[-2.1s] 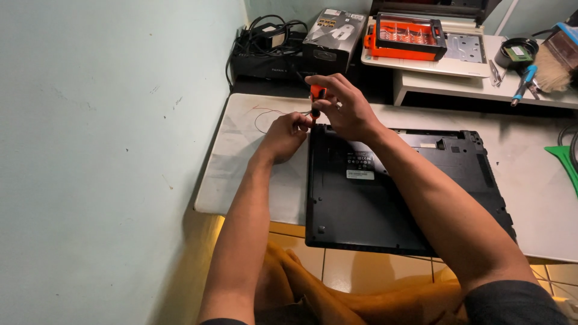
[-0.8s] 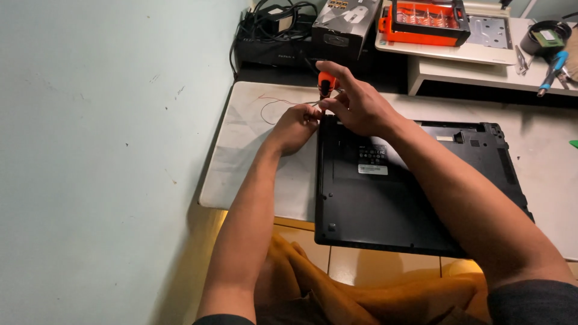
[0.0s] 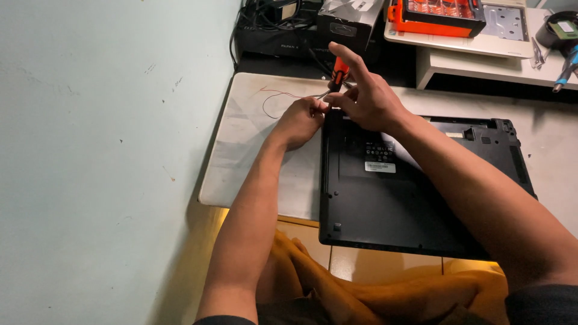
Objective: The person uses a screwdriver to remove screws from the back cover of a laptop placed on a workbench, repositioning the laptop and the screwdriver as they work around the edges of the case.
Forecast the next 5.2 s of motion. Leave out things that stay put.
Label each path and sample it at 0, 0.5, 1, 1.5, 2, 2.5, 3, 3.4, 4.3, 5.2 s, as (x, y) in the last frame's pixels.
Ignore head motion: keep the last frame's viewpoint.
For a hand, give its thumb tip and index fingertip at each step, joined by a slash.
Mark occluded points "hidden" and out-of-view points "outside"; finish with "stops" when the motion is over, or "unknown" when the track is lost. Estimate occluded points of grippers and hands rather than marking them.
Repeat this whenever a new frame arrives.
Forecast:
orange and black screwdriver: (339, 77) (344, 74) (348, 70) (360, 68) (344, 90) (347, 81) (471, 87) (558, 141) (562, 130) (366, 96)
small black screw: hidden hidden hidden hidden hidden hidden hidden (520, 156) hidden (535, 156)
left hand: (325, 118)/(329, 121) (326, 117)/(327, 116) (326, 116)/(325, 111) (320, 111)/(318, 111) (332, 97)/(329, 105) (332, 98)/(330, 110) (315, 95)/(321, 102) (321, 99)/(323, 108) (323, 103)/(327, 109) (335, 105)/(333, 105)
right hand: (333, 103)/(334, 46) (335, 98)/(342, 42) (334, 93)/(352, 36) (344, 88)/(367, 30) (334, 103)/(330, 76) (329, 109)/(329, 97) (447, 113)/(449, 106) (527, 162)/(529, 153) (569, 127)/outside (360, 93)/(383, 77)

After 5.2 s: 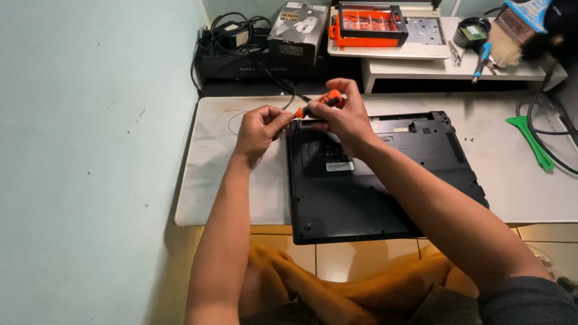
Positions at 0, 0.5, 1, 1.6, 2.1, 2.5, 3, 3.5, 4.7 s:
orange and black screwdriver: (318, 105) (313, 117) (307, 113) (308, 97) (316, 97) (300, 99) (293, 102) (294, 103) (338, 91)
left hand: (291, 115)/(290, 115) (288, 111)/(289, 100) (284, 107)/(286, 98) (287, 124)/(293, 121) (283, 127)/(292, 122) (282, 133)/(293, 124) (284, 133)/(291, 125) (284, 136)/(292, 129) (285, 146)/(289, 139)
right hand: (312, 102)/(331, 86) (311, 124)/(315, 113) (316, 111)/(313, 111) (307, 89)/(311, 72) (310, 91)/(322, 69) (294, 108)/(294, 79) (285, 112)/(282, 85) (284, 114)/(279, 84) (323, 96)/(346, 68)

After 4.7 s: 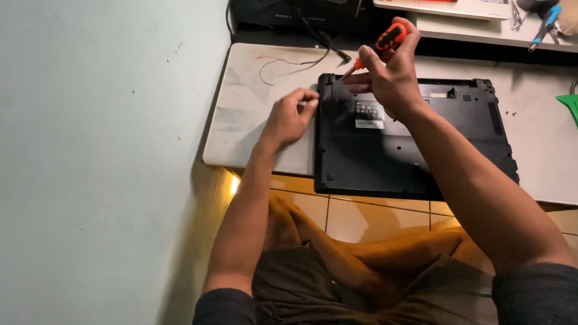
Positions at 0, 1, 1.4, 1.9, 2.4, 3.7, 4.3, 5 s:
orange and black screwdriver: (379, 47) (335, 125) (330, 130) (329, 129) (324, 133) (327, 135) (327, 136) (328, 141)
left hand: (315, 105)/(319, 99) (335, 190)/(314, 150) (324, 173)/(319, 154) (319, 156)/(326, 143) (321, 153)/(326, 147) (321, 152)/(328, 141) (323, 153)/(327, 149) (329, 157)/(323, 154)
right hand: (362, 50)/(392, 21) (326, 141)/(336, 97) (323, 148)/(328, 104) (324, 143)/(317, 107) (316, 143)/(312, 118) (320, 148)/(314, 130) (322, 149)/(316, 133) (325, 149)/(316, 139)

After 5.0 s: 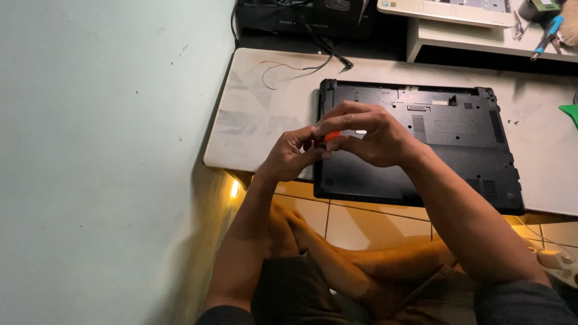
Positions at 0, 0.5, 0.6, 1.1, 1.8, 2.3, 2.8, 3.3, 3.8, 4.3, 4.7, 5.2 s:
left hand: (330, 155)/(325, 152) (326, 151)/(329, 145) (329, 150)/(331, 144) (332, 155)/(325, 140) (328, 156)/(324, 142) (324, 150)/(331, 145) (331, 156)/(327, 139) (329, 152)/(333, 147) (332, 158)/(327, 142) (325, 149)/(327, 145) (327, 154)/(321, 146) (323, 152)/(325, 144)
right hand: (327, 145)/(320, 135) (335, 135)/(322, 127) (337, 133)/(322, 127) (329, 142)/(321, 137) (326, 143)/(318, 129) (335, 128)/(317, 116) (326, 137)/(319, 129) (336, 126)/(317, 119) (326, 144)/(322, 131) (333, 135)/(316, 120) (331, 138)/(320, 128) (335, 127)/(318, 122)

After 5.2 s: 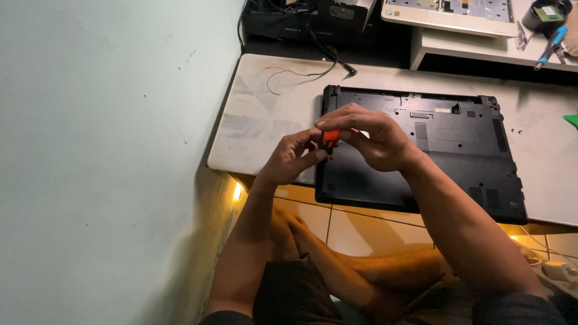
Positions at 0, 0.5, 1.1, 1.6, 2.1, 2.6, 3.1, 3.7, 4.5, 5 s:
right hand: (337, 131)/(320, 126) (327, 151)/(323, 134) (338, 131)/(319, 120) (333, 143)/(325, 138) (335, 138)/(323, 128) (333, 140)/(324, 137) (333, 140)/(319, 124) (336, 135)/(319, 123) (338, 135)/(320, 121) (330, 147)/(321, 128)

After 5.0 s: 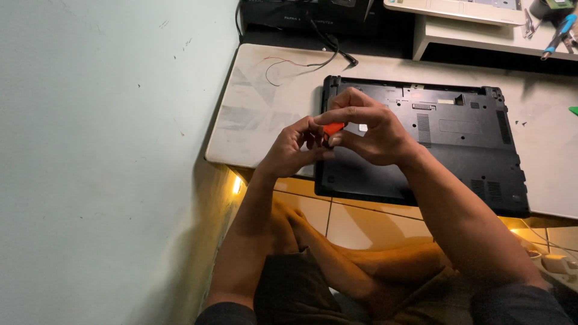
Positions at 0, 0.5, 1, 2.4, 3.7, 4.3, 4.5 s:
right hand: (329, 141)/(320, 121) (336, 127)/(318, 119) (331, 138)/(321, 129) (334, 133)/(323, 128) (327, 139)/(319, 131) (329, 143)/(322, 125) (326, 148)/(322, 126)

